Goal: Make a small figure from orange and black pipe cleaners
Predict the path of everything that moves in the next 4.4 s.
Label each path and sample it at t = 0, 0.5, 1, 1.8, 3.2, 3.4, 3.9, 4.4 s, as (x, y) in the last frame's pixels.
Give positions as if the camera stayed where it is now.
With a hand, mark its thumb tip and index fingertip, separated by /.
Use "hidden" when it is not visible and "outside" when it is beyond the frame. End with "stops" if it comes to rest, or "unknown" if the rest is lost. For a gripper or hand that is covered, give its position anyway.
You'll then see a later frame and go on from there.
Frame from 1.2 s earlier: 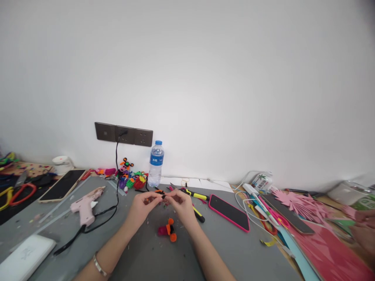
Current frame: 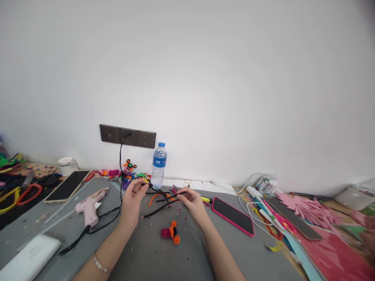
short folded black pipe cleaner: (145, 184) (155, 193) (162, 198) (165, 199) (168, 215) stops
black pipe cleaner: (173, 196) (188, 188) (182, 196) (183, 203) (184, 204) (184, 205) (188, 200) (181, 200)
left hand: (148, 184)/(144, 181) (159, 193)/(155, 187) (165, 199)/(163, 199) (165, 200)/(165, 199) (172, 210)/(169, 209) (173, 211)/(170, 210) (169, 208)/(170, 206) (168, 200)/(165, 207)
right hand: (178, 194)/(178, 195) (193, 183)/(193, 191) (181, 191)/(178, 193) (171, 200)/(171, 201) (170, 213)/(172, 213) (170, 215)/(172, 215) (173, 201)/(176, 203) (169, 204)/(172, 201)

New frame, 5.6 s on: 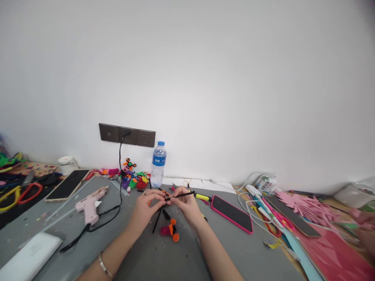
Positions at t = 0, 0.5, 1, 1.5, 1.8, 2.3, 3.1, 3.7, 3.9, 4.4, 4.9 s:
black pipe cleaner: (179, 196) (177, 197) (174, 207) (172, 205) (173, 198) (170, 210) (171, 197) (168, 203) (168, 203) (166, 201) (171, 208)
left hand: (164, 200)/(165, 203) (164, 195)/(164, 196) (165, 196)/(165, 201) (164, 195)/(163, 198) (167, 199)/(164, 204) (175, 220)/(174, 225) (167, 202)/(167, 207) (166, 196)/(165, 202) (165, 196)/(165, 198) (163, 195)/(164, 193) (171, 205)/(170, 204)
right hand: (171, 198)/(175, 197) (170, 198)/(172, 199) (168, 201)/(166, 205) (166, 201)/(161, 199) (170, 199)/(169, 200) (171, 215)/(170, 214) (171, 197)/(172, 196) (168, 202)/(166, 205) (168, 201)/(168, 207) (167, 202)/(167, 206) (172, 211)/(172, 209)

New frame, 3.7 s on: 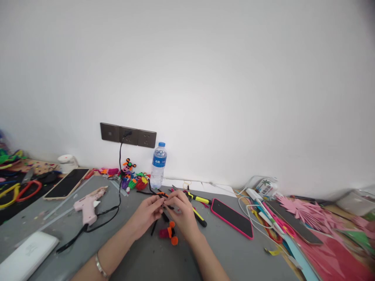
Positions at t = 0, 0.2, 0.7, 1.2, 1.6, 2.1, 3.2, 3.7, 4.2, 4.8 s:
black pipe cleaner: (167, 205) (167, 205) (165, 203) (170, 210) (172, 222) (171, 225) (170, 207) (168, 204) stops
left hand: (165, 198)/(164, 203) (165, 198)/(165, 200) (163, 197)/(163, 194) (171, 207)/(170, 206) (175, 223)/(166, 214) (174, 230)/(166, 219) (172, 210)/(172, 212) (170, 208)/(169, 214) (170, 207)/(165, 214) (170, 207)/(163, 212)
right hand: (168, 203)/(165, 207) (168, 203)/(168, 209) (166, 204)/(166, 208) (171, 213)/(172, 212) (174, 224)/(174, 219) (173, 230)/(173, 220) (171, 202)/(172, 207) (169, 203)/(169, 206) stops

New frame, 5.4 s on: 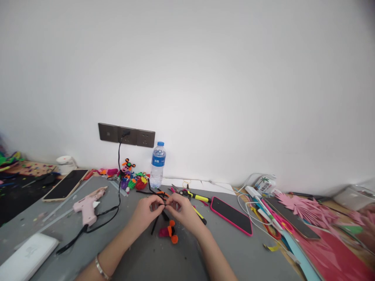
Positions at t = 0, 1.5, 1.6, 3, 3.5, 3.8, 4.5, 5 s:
black pipe cleaner: (165, 202) (164, 212) (164, 213) (166, 214) (163, 212) (164, 203) (163, 196) (163, 197)
black pipe cleaner: (155, 224) (155, 224) (155, 224) (191, 191) (191, 190) (191, 191) (186, 199) (184, 201)
left hand: (162, 206)/(163, 207) (161, 215)/(164, 213) (160, 215)/(163, 214) (165, 211)/(170, 212) (164, 213)/(165, 213) (166, 204)/(165, 203) (162, 195)/(163, 193) (160, 193)/(160, 194)
right hand: (168, 206)/(166, 207) (171, 216)/(173, 218) (170, 217)/(173, 218) (192, 182)/(189, 193) (193, 183)/(186, 187) (190, 183)/(186, 191) (178, 190)/(173, 200) (171, 194)/(166, 197)

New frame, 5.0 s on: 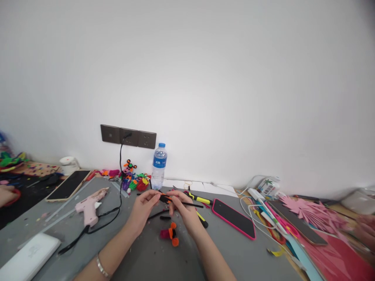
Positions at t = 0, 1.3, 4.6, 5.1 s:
black pipe cleaner: (164, 199) (163, 201) hidden (168, 214)
black pipe cleaner: (185, 203) (184, 210) (191, 193) (183, 203)
left hand: (161, 194)/(161, 195) (161, 195)/(160, 196) (149, 239)/(153, 247) (170, 197)/(167, 203)
right hand: (172, 196)/(167, 199) (166, 204)/(170, 205) (178, 196)/(178, 197) (168, 202)/(169, 203)

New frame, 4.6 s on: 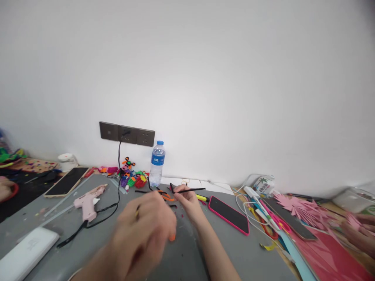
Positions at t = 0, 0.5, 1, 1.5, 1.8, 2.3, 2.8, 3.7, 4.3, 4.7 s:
black pipe cleaner: (188, 190) (180, 198) (178, 192) (179, 201) (180, 201) (175, 190) (179, 193) stops
left hand: (146, 230)/(150, 238) (167, 193)/(164, 199) (168, 195)/(162, 203) (172, 210)/(162, 213) (172, 212)/(162, 214) (168, 198)/(162, 205) (169, 203)/(169, 208) (163, 198)/(164, 199) (163, 197)/(164, 198) (163, 195)/(163, 196)
right hand: (175, 193)/(175, 193) (166, 198)/(167, 199) (170, 195)/(171, 196) (171, 203)/(168, 199) (169, 197)/(169, 199) (172, 192)/(170, 192) (170, 197)/(171, 199) (168, 195)/(169, 197) (168, 196)/(169, 198) (170, 193)/(172, 197)

